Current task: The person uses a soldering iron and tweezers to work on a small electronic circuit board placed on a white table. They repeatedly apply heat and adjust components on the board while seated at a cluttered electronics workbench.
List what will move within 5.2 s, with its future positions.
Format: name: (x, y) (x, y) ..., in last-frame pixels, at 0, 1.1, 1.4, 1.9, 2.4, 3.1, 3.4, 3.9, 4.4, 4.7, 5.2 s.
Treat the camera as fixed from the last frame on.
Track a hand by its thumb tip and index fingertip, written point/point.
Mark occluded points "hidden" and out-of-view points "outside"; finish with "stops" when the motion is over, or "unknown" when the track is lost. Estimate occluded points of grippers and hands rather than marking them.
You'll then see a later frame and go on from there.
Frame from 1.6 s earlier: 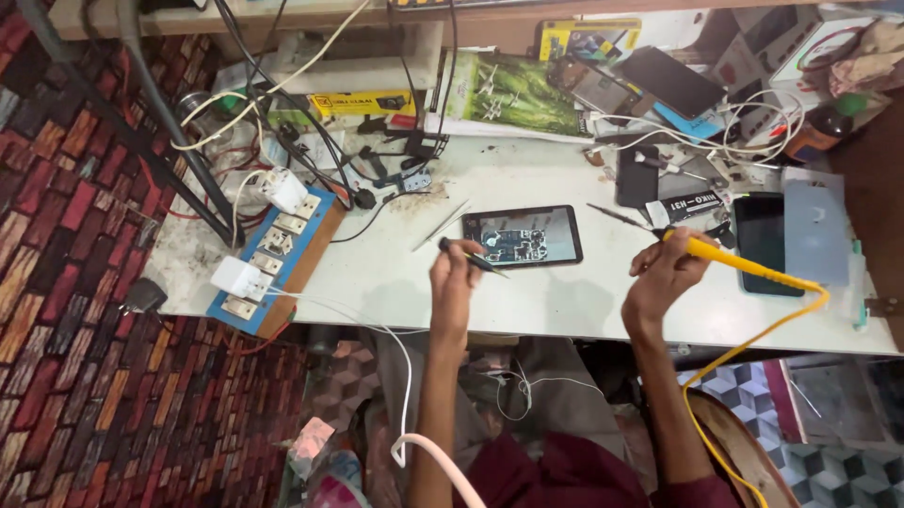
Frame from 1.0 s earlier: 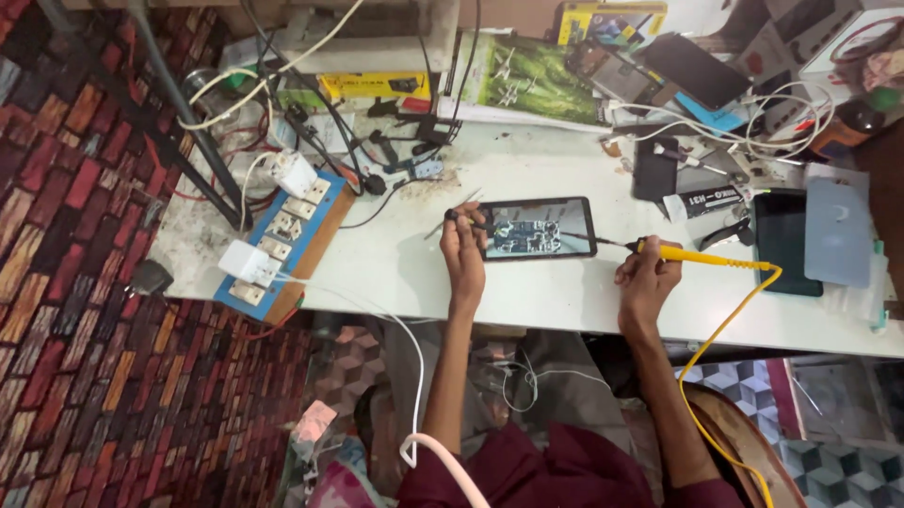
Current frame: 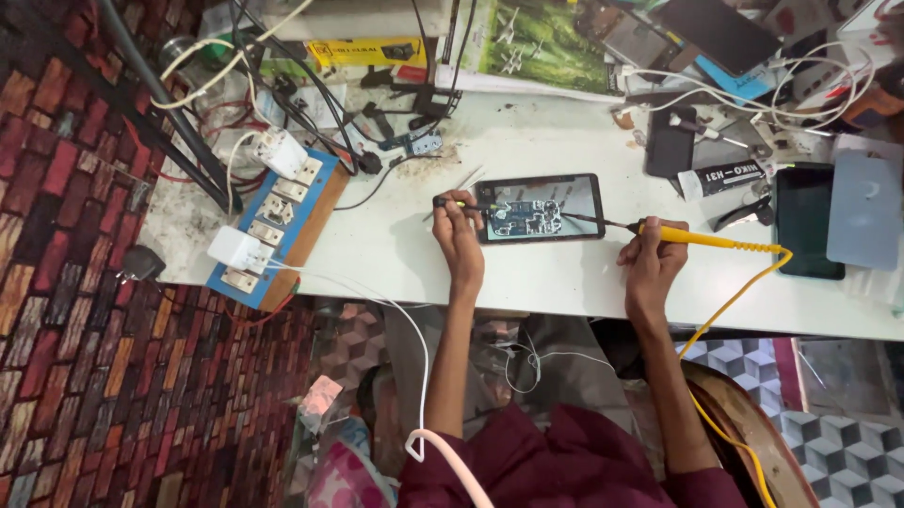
yellow soldering iron: (678, 236) (700, 227) (682, 226) (683, 228) (682, 226) (684, 226) (692, 229) (670, 228) (666, 228) (673, 225) (660, 227)
small black precision screwdriver: (460, 205) (462, 207) (461, 208) (463, 207) (462, 204) (461, 203) (461, 205) (464, 206) (490, 207) (483, 205) (482, 207)
left hand: (449, 201)/(468, 201) (452, 202)/(468, 203) (450, 203)/(466, 205) (449, 202)/(466, 202) (450, 201)/(465, 200) (450, 199)/(464, 198) (450, 199)/(463, 196) (454, 200)/(468, 197) (482, 203)/(500, 204) (475, 202)/(490, 201) (477, 204)/(492, 210)
right hand: (655, 219)/(648, 231) (688, 214)/(668, 223) (662, 214)/(652, 227) (663, 212)/(655, 218) (664, 208)/(651, 219) (668, 209)/(655, 220) (674, 212)/(658, 224) (646, 214)/(634, 225) (644, 213)/(632, 222) (657, 209)/(640, 219) (631, 214)/(629, 222)

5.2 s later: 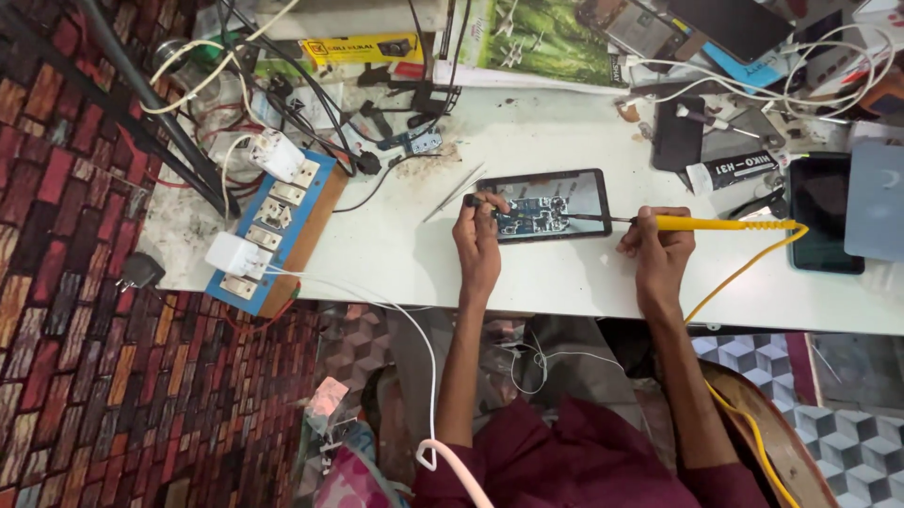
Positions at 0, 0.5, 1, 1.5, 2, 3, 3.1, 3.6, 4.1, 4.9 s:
yellow soldering iron: (678, 223) (678, 225) (675, 228) (680, 230) (681, 228) (704, 240) (681, 238) (680, 248) stops
right hand: (646, 210)/(645, 218) (643, 211)/(647, 219) (642, 212)/(650, 222) (646, 213)/(654, 223) (649, 214)/(655, 223) (668, 209)/(664, 214) (655, 217)/(649, 225) (656, 224)/(648, 238) (653, 222)/(644, 237) (646, 224)/(646, 239)

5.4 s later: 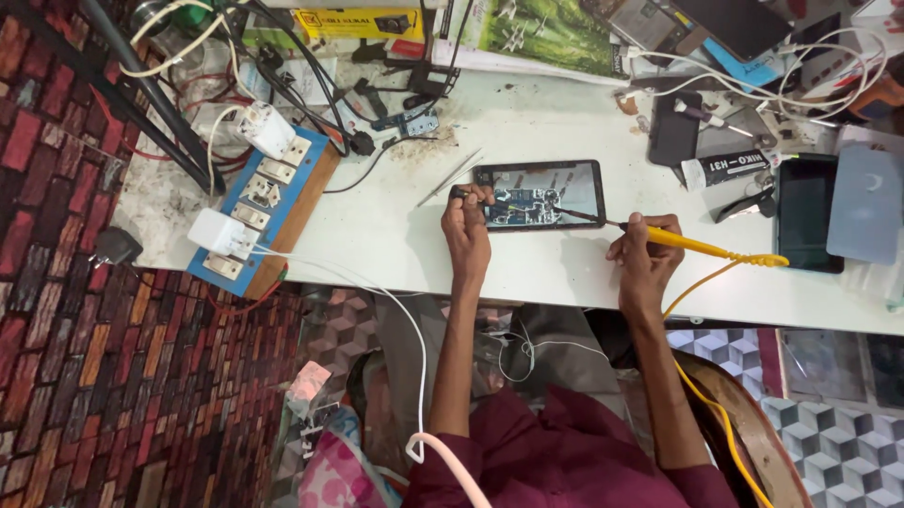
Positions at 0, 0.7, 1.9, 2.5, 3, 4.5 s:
yellow soldering iron: (664, 237) (679, 240) (670, 239) (673, 246) (672, 249) (671, 212)
right hand: (637, 216)/(638, 227) (652, 215)/(647, 230) (643, 217)/(642, 231) (653, 223)/(648, 234) (650, 225)/(647, 244) (644, 194)/(647, 220)

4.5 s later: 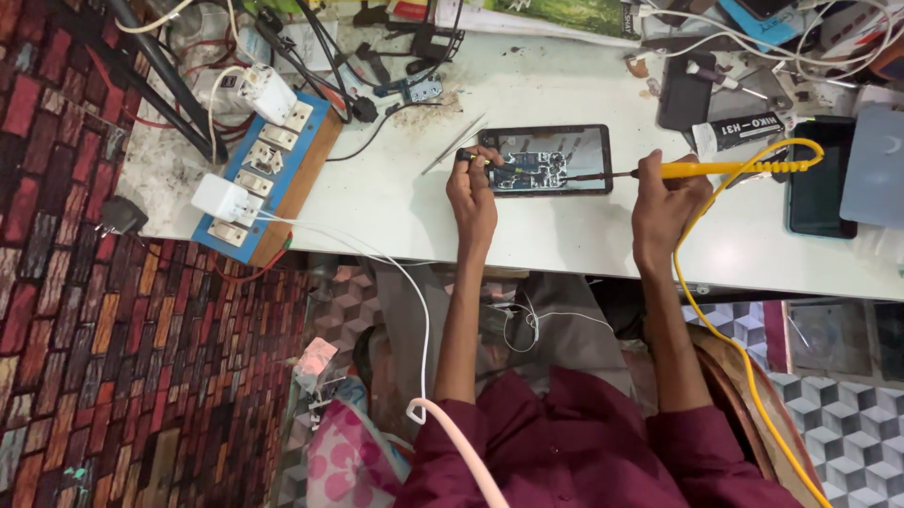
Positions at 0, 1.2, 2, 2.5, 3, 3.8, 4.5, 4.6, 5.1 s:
yellow soldering iron: (681, 169) (691, 197) (691, 197) (684, 195) (689, 192) (671, 162) (622, 153) (613, 153) (636, 132)
small black precision screwdriver: (486, 162) (488, 162) (486, 162) (487, 160) (487, 158) (488, 159) (553, 136) (592, 135) (614, 136)
left hand: (478, 158)/(491, 159) (480, 155)/(495, 161) (479, 156)/(494, 159) (480, 154)/(493, 157) (481, 155)/(495, 158) (482, 155)/(497, 160) (569, 142)/(579, 129) (599, 145)/(605, 127) (622, 140)/(617, 122)
right hand: (653, 151)/(655, 178) (671, 174)/(666, 194) (670, 174)/(667, 193) (658, 175)/(664, 195) (663, 171)/(665, 191) (625, 149)/(643, 167) (584, 154)/(606, 156) (581, 159)/(601, 157) (592, 166)/(612, 164)

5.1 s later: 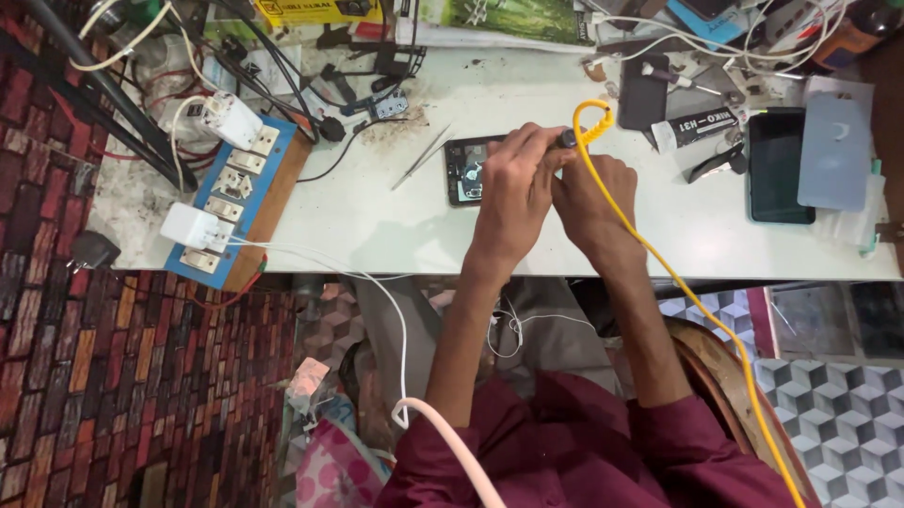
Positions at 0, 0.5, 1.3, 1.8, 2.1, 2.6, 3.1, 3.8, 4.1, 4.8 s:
yellow soldering iron: (585, 138) (580, 131) (576, 133) (586, 140) (581, 140) (581, 140) (579, 138) (579, 130) (569, 116) (569, 130)
small black precision screwdriver: (561, 144) (556, 143) (549, 142) (556, 148) (552, 150) (552, 149) (550, 148) (551, 140) (543, 129) (544, 139)
blue-grey plastic sheet: (835, 150) (835, 150) (835, 150) (848, 118) (845, 114) (846, 109) (850, 104) (842, 117) stops
left hand: (568, 147)/(563, 130) (550, 152)/(560, 131) (551, 147)/(554, 135) (558, 155)/(559, 140) (554, 157)/(555, 140) (557, 155)/(555, 144) (555, 154)/(555, 140) (561, 144)/(559, 136) (556, 132)/(553, 125) (561, 144)/(554, 130)
right hand: (549, 173)/(567, 170) (599, 219)/(621, 200) (773, 209)/(795, 200) (755, 184)/(815, 179) (748, 172)/(815, 166) (754, 165)/(826, 153) (752, 158)/(823, 140) (790, 154)/(866, 147) (687, 261)/(700, 282) (546, 206)/(583, 169)

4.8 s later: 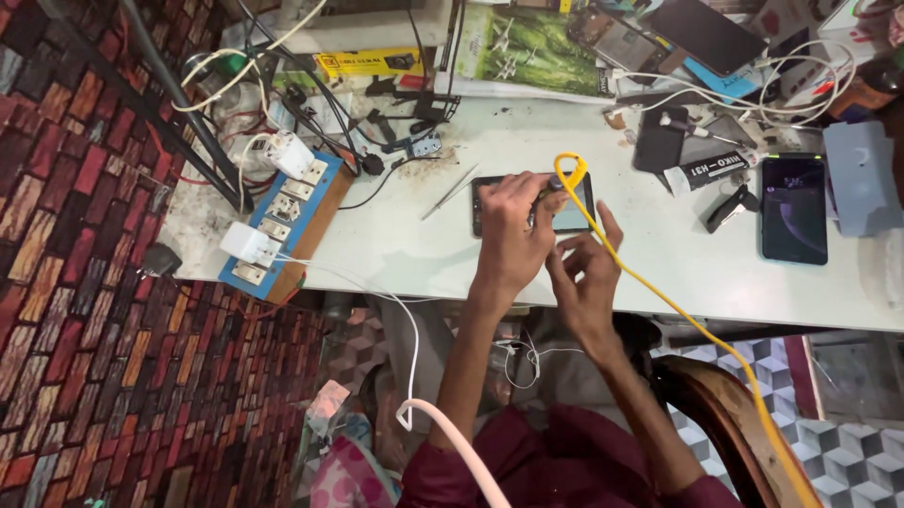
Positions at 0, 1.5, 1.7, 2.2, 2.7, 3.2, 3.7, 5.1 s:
yellow soldering iron: (571, 181) (662, 222) (664, 219) (664, 224) (661, 222) (650, 220) stops
small black precision screwdriver: (548, 188) (451, 201) (460, 206) (447, 210) (450, 206) (453, 206) (457, 206) (443, 204)
left hand: (563, 193)/(558, 180) (448, 195)/(460, 195) (456, 200)/(467, 199) (440, 205)/(453, 203) (443, 203)/(457, 203) (446, 200)/(459, 201) (453, 198)/(464, 201) (435, 200)/(448, 199)
right hand: (554, 248)/(590, 215) (642, 205)/(627, 205) (657, 206)/(636, 205) (648, 209)/(634, 213) (644, 206)/(632, 211) (628, 207)/(623, 213) stops

